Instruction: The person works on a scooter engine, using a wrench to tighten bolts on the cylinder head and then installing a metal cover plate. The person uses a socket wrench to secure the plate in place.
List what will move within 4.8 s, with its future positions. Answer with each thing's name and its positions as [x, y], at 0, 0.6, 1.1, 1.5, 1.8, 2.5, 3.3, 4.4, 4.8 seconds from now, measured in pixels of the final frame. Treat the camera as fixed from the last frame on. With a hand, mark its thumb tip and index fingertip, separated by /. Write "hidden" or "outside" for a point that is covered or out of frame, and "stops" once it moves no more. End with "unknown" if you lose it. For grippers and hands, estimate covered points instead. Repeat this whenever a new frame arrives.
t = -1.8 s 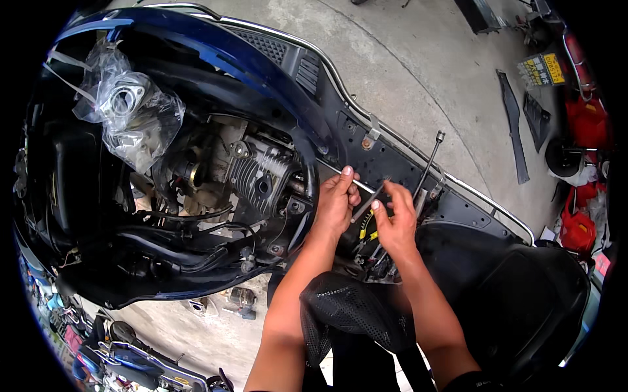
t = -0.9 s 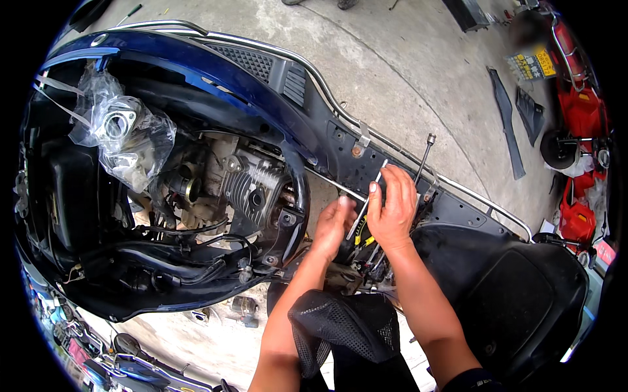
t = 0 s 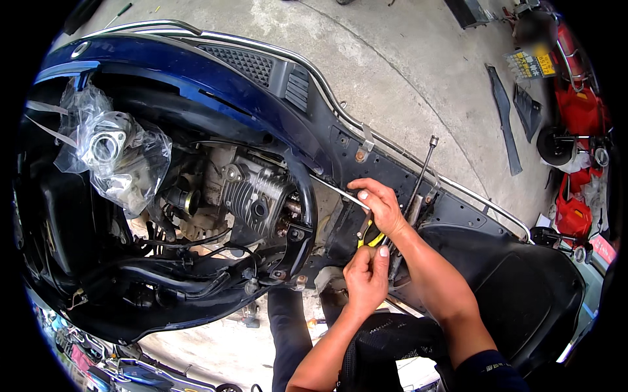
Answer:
silver T-handle socket wrench: [341, 192] [335, 190] [341, 194] [340, 190] [341, 189] [378, 246] [297, 301] [230, 272] [230, 272]
dusty engine cover plate: hidden hidden hidden hidden hidden hidden [187, 266] [187, 266] [186, 280]
left hand: [386, 249]/[379, 259] [376, 232]/[363, 219] [388, 202]/[375, 201] [388, 201]/[382, 189] [386, 216]/[375, 194] [341, 273]/[337, 264] [267, 323]/[268, 320] [230, 378]/[231, 375] [231, 379]/[232, 377]
right hand: [362, 195]/[353, 191] [348, 199]/[352, 194] [357, 213]/[358, 206] [357, 215]/[359, 209] [357, 205]/[360, 204] [405, 280]/[401, 297] [302, 320]/[318, 317] [209, 289]/[212, 282] [187, 290]/[189, 289]

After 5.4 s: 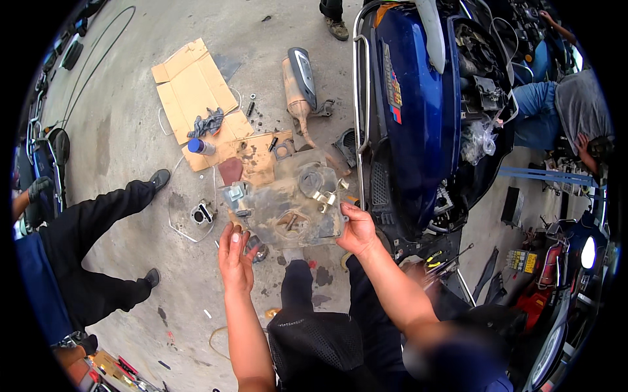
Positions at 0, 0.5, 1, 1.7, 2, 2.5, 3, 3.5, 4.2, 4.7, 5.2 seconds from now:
dusty engine cover plate: [289, 204] [337, 222] [349, 230] [371, 232] [384, 237] [432, 236] [482, 245] [490, 237] [494, 209] [470, 197] [458, 194]
left hand: [232, 234]/[232, 223] [273, 229]/[257, 206] [301, 274]/[254, 232] [320, 258]/[311, 239] [322, 255]/[312, 242] [395, 246]/[376, 208] [444, 202]/[443, 192] [418, 197]/[409, 189] [420, 209]/[420, 207] [420, 218]/[423, 209] [420, 218]/[421, 213]
right hand: [342, 204]/[329, 198] [393, 216]/[377, 209] [416, 246]/[394, 198] [412, 270]/[418, 197] [408, 272]/[422, 212] [458, 260]/[455, 227] [506, 270]/[501, 251] [509, 261]/[505, 252] [509, 223]/[504, 219] [486, 196]/[484, 201] [480, 202]/[477, 201]

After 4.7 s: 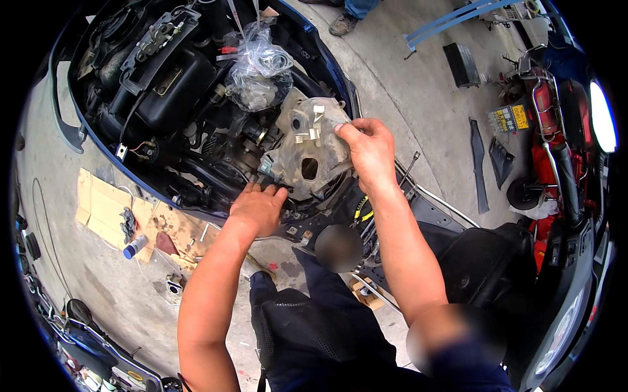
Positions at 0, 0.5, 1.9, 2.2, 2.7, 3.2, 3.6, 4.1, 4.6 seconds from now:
dusty engine cover plate: [308, 149] [303, 149] [288, 153] [286, 155] [292, 157] [280, 167] stops
left hand: [275, 211]/[280, 193] [273, 212]/[279, 201] stops
right hand: [334, 128]/[355, 123] [352, 128]/[351, 127] [294, 137]/[322, 137] [297, 139]/[321, 135] [305, 139]/[317, 135] [282, 129]/[283, 121] [275, 111]/[281, 108] [283, 122]/[277, 129] [269, 132]/[266, 135]

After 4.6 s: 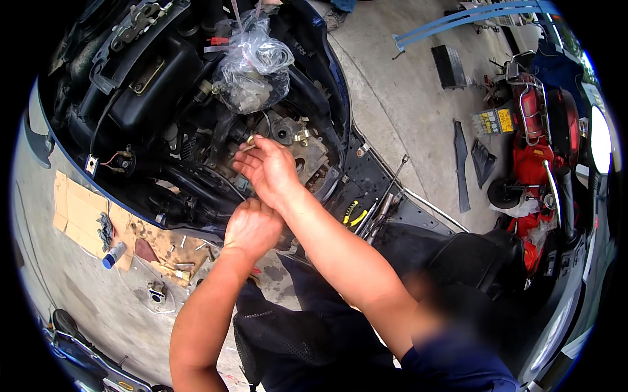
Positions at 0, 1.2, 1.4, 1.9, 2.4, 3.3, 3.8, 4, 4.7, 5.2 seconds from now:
dusty engine cover plate: [300, 155] [278, 162] [274, 162] [275, 161] [285, 158] [293, 157] [293, 153] [293, 155] stops
left hand: [268, 220]/[266, 214] [267, 217]/[266, 210] [267, 218]/[266, 211] [264, 218]/[265, 209] [256, 210]/[265, 200] [298, 151]/[292, 128] [301, 148]/[289, 131] [306, 151]/[291, 131] [300, 145]/[287, 126] [298, 140]/[269, 123]
right hand: [259, 136]/[255, 139] [296, 143]/[297, 135] [296, 144]/[296, 137] [296, 146]/[298, 132] [343, 177]/[346, 173] [313, 163]/[311, 152] [314, 166]/[315, 150] [306, 175]/[315, 149] [310, 172]/[315, 149] [303, 174]/[312, 149]

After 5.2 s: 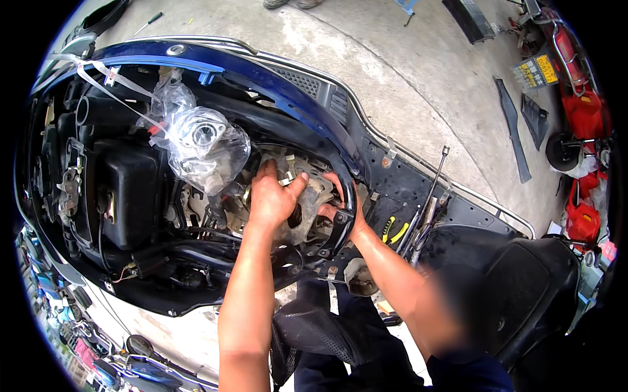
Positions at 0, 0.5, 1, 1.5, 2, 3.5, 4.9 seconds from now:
left hand: [304, 175]/[271, 161] [300, 176]/[266, 169] [288, 178]/[271, 174] [287, 166]/[273, 173] [290, 187]/[267, 174] [321, 183]/[277, 159] [305, 170]/[278, 153]
right hand: [315, 214]/[327, 175] [307, 212]/[324, 173] [303, 211]/[323, 171] [303, 194]/[323, 163] [320, 193]/[330, 170] [338, 186]/[340, 172] [344, 180]/[345, 180]

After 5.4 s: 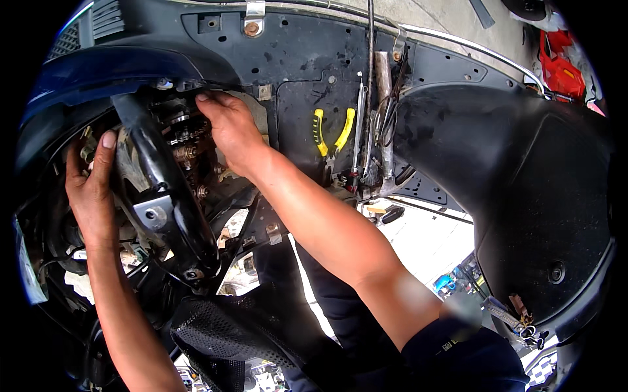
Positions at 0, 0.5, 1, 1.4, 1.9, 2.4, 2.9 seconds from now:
dusty engine cover plate: [126, 171] [115, 146] [119, 136] [118, 140] [119, 149] [127, 147] [126, 139]
left hand: [109, 132]/[94, 128] [89, 145]/[82, 141] [81, 157]/[76, 148] [77, 161]/[79, 147] [85, 157]/[75, 150] [87, 157]/[77, 152] [121, 173]/[108, 140]
right hand: [202, 95]/[188, 99] [198, 103]/[190, 108] [186, 105]/[183, 104] [155, 117]/[166, 108] [149, 121]/[164, 95] [151, 116]/[167, 85] [157, 128]/[164, 109]

